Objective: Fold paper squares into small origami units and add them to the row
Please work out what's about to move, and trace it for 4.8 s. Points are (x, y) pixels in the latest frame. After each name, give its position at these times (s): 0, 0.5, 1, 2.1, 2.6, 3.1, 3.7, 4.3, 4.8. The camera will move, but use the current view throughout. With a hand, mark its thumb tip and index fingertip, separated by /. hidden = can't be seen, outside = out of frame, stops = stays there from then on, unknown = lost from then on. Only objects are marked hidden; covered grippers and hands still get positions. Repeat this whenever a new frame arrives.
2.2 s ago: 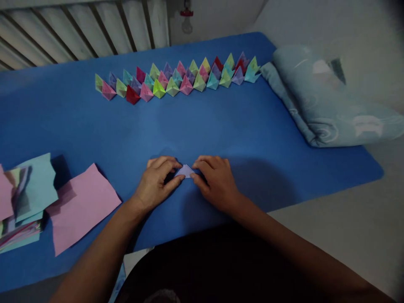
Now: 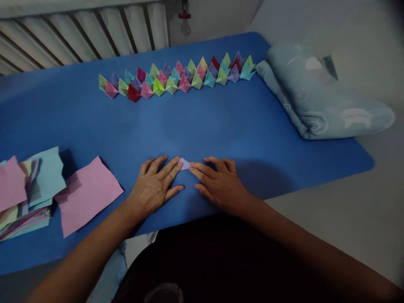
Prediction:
small folded lavender origami paper: (184, 165) (186, 166) (189, 164) (184, 145) (184, 143) (187, 148) (187, 158) (189, 175) (189, 176)
left hand: (182, 185)/(183, 163) (185, 171)/(180, 169) unknown
right hand: (196, 184)/(189, 170) (197, 181)/(190, 168) (202, 177)/(194, 169) (194, 145)/(183, 143) (193, 141)/(189, 141) (190, 143)/(190, 151) (188, 151)/(188, 151) (191, 170)/(192, 177) (193, 182)/(187, 177)

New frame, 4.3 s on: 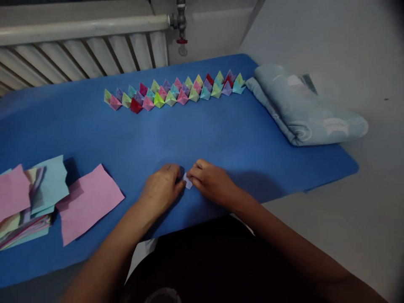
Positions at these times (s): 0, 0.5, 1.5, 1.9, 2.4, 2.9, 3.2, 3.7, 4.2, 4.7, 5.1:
small folded lavender origami paper: (188, 180) (188, 181) (188, 181) (188, 180) (189, 180) (188, 179) (189, 180) (186, 184) (189, 171) (189, 175) (188, 180)
left hand: (185, 180)/(183, 183) (186, 188)/(189, 185) (185, 179)/(180, 182) (184, 177)/(179, 181) (178, 189)/(188, 178) (174, 193)/(186, 182) (185, 182)/(187, 183) (185, 183)/(185, 182) (193, 172)/(184, 175) (186, 175)/(187, 179) (185, 186)/(189, 183)
right hand: (190, 176)/(191, 182) (192, 187)/(186, 182) (192, 176)/(193, 180) (191, 175)/(195, 178) (192, 176)/(195, 178) (193, 175)/(197, 178) (195, 175)/(198, 178) (204, 171)/(204, 172) (192, 176)/(193, 179) (195, 176)/(188, 177) (195, 182)/(190, 182)

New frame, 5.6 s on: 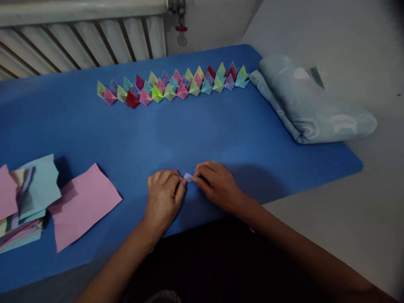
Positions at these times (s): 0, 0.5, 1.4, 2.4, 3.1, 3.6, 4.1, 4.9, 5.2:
small folded lavender origami paper: (188, 178) (187, 177) (187, 179) (187, 178) (185, 179) (186, 179) (185, 180) (186, 190) (189, 190)
left hand: (184, 180)/(184, 182) (183, 178)/(183, 182) (180, 183)/(184, 174) (177, 192)/(187, 176) (177, 196)/(185, 181) (175, 200)/(184, 186) (176, 202)/(185, 186) (184, 193)/(182, 182) (185, 193)/(186, 194)
right hand: (192, 176)/(194, 180) (191, 176)/(195, 178) (189, 175)/(196, 179) (194, 174)/(195, 179) (188, 177)/(193, 177) (188, 176)/(193, 177) (187, 176)/(191, 176) (191, 190)/(193, 193) (192, 193)/(190, 186)

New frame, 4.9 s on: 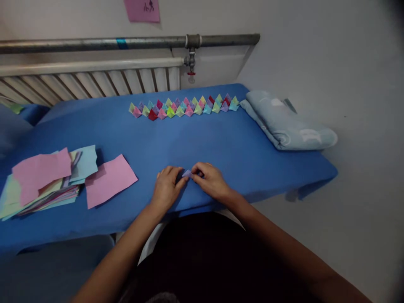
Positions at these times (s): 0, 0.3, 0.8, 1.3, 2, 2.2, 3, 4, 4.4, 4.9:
left hand: (185, 177)/(184, 170) (186, 176)/(187, 178) (186, 177)/(188, 177) (187, 178)/(187, 180) (183, 175)/(186, 170) (182, 175)/(186, 172) (186, 173)/(188, 175) (179, 172)/(184, 172) stops
right hand: (191, 173)/(192, 176) (192, 175)/(191, 170) (191, 178)/(190, 179) (190, 179)/(190, 182) (192, 177)/(189, 178) (193, 177)/(187, 175) (190, 174)/(186, 175) (198, 172)/(199, 174) (199, 171)/(195, 169) (200, 174)/(198, 176)

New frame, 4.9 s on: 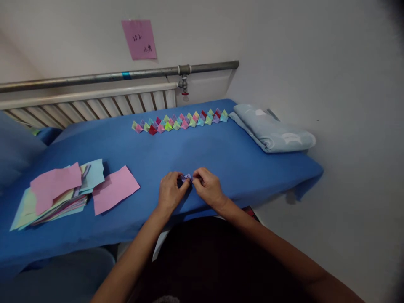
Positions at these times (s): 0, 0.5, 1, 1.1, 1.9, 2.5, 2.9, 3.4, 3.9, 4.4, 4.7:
small folded lavender origami paper: (187, 178) (186, 177) (186, 178) (186, 178) (189, 184) (190, 183) (187, 180) (190, 179) (192, 183) stops
left hand: (187, 179)/(183, 176) (184, 177)/(183, 171) (181, 178)/(183, 171) (181, 179)/(184, 171) (184, 181)/(189, 176) (186, 181)/(191, 176) (181, 179)/(183, 171) (189, 181)/(186, 173) (185, 184)/(193, 180) (184, 182)/(191, 179) (186, 181)/(190, 181)
right hand: (196, 177)/(194, 179) (196, 176)/(194, 176) (194, 179)/(188, 172) (192, 180)/(188, 172) (191, 179)/(187, 182) (191, 180)/(188, 182) (193, 178)/(193, 176) (194, 180)/(192, 172) (193, 187)/(188, 178) (195, 182)/(189, 173) (193, 182)/(188, 175)

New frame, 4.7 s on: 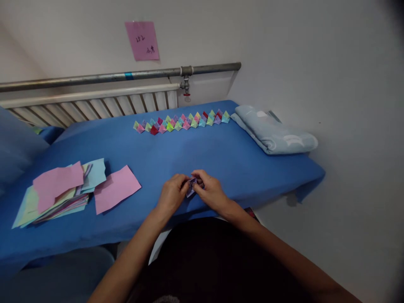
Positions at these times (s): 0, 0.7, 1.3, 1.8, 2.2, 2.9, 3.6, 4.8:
small folded lavender origami paper: (192, 186) (192, 186) (188, 171) (186, 149) (185, 146) (185, 148) stops
left hand: (188, 182)/(191, 181) (186, 180)/(192, 179) (185, 165)/(187, 167) (182, 146)/(183, 145) (174, 145)/(179, 145) (180, 150)/(186, 151) (182, 152)/(186, 151) (182, 147)/(183, 149)
right hand: (195, 183)/(189, 175) (193, 180)/(190, 184) (190, 166)/(190, 171) (187, 145)/(186, 146) (194, 144)/(189, 145) (191, 151)/(186, 153) (191, 152)/(185, 151) (188, 147)/(187, 148)

